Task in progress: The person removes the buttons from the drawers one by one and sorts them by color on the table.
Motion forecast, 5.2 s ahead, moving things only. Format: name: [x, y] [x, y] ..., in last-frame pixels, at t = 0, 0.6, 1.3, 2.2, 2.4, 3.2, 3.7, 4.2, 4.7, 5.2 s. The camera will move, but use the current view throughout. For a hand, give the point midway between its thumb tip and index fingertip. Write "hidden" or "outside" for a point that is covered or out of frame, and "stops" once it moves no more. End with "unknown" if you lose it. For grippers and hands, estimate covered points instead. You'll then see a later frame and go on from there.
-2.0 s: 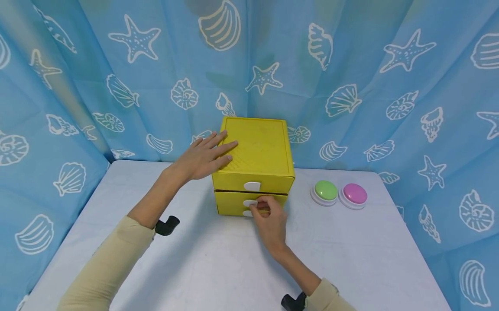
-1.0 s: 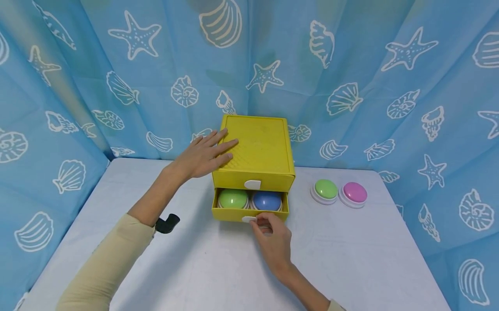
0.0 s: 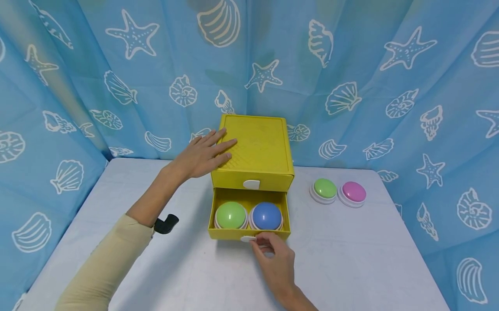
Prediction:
green push button: [231, 216] [231, 216] [231, 216] [231, 216] [231, 216] [231, 216] [228, 224] [230, 222] [233, 217] [252, 211]
right hand: [256, 237] [256, 244] [256, 249] [244, 221] [239, 216] [232, 220] [231, 222] [232, 220] [234, 214] [253, 207]

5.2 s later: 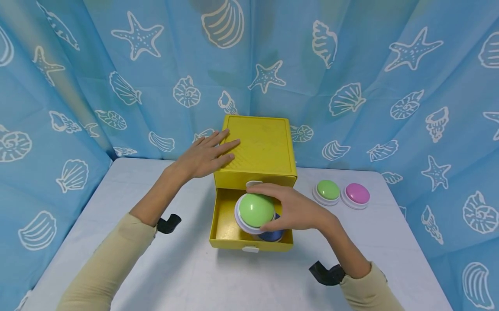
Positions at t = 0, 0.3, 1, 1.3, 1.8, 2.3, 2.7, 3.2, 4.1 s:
green push button: [255, 212] [271, 210] [317, 213] [325, 217] [335, 218] stops
right hand: [255, 208] [272, 206] [316, 208] [323, 212] [333, 213] stops

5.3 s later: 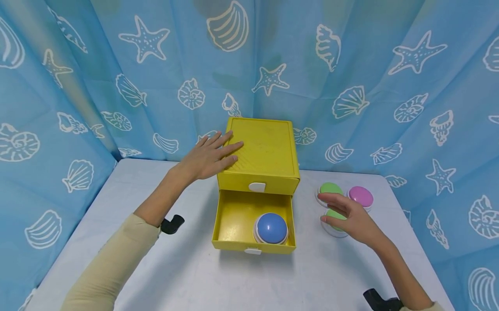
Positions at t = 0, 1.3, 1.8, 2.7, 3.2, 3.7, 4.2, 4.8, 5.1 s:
blue push button: [271, 229] [271, 229] [271, 228] [270, 227] [272, 219] [291, 213] [324, 210] [351, 213] [364, 213]
right hand: [320, 205] [271, 224] [273, 226] [274, 225] [276, 216] [296, 211] [327, 207] [354, 209] [366, 210]

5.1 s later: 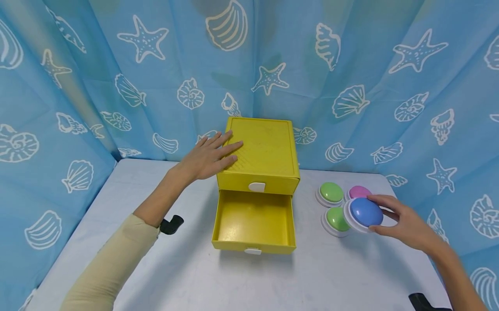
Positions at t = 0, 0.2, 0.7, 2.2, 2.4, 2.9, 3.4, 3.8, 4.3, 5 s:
blue push button: [364, 213] [370, 215] [376, 221] [371, 224] stops
right hand: [366, 210] [372, 211] [378, 217] [371, 220] [371, 220] [372, 215] [348, 211] [326, 222] [287, 252] [264, 256]

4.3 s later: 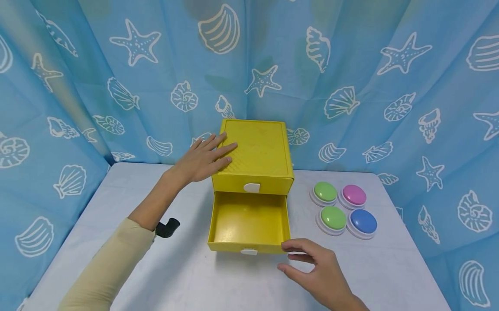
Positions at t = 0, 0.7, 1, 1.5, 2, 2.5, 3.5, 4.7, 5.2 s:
yellow drawer with white handle: [250, 224] [250, 224] [250, 223] [250, 223] [250, 220] [250, 215] [250, 205] [250, 201] [250, 201]
right hand: [282, 251] [260, 255] [258, 255] [258, 251] [257, 242] [257, 231] [256, 207] [256, 207] [255, 214]

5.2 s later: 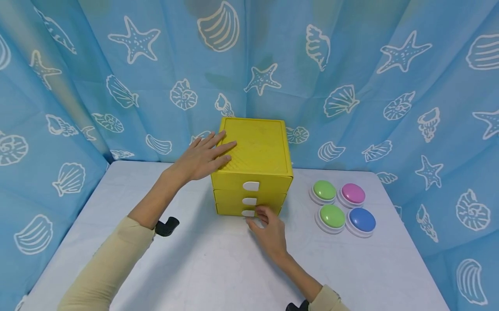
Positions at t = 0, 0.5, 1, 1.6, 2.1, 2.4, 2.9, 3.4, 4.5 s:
yellow drawer with white handle: [249, 212] [249, 212] [249, 211] [248, 211] [247, 214] [247, 217] [247, 220] [246, 225] [245, 236]
right hand: [254, 212] [252, 213] [253, 213] [253, 213] [253, 219] [252, 223] [253, 229] [252, 239] [252, 262]

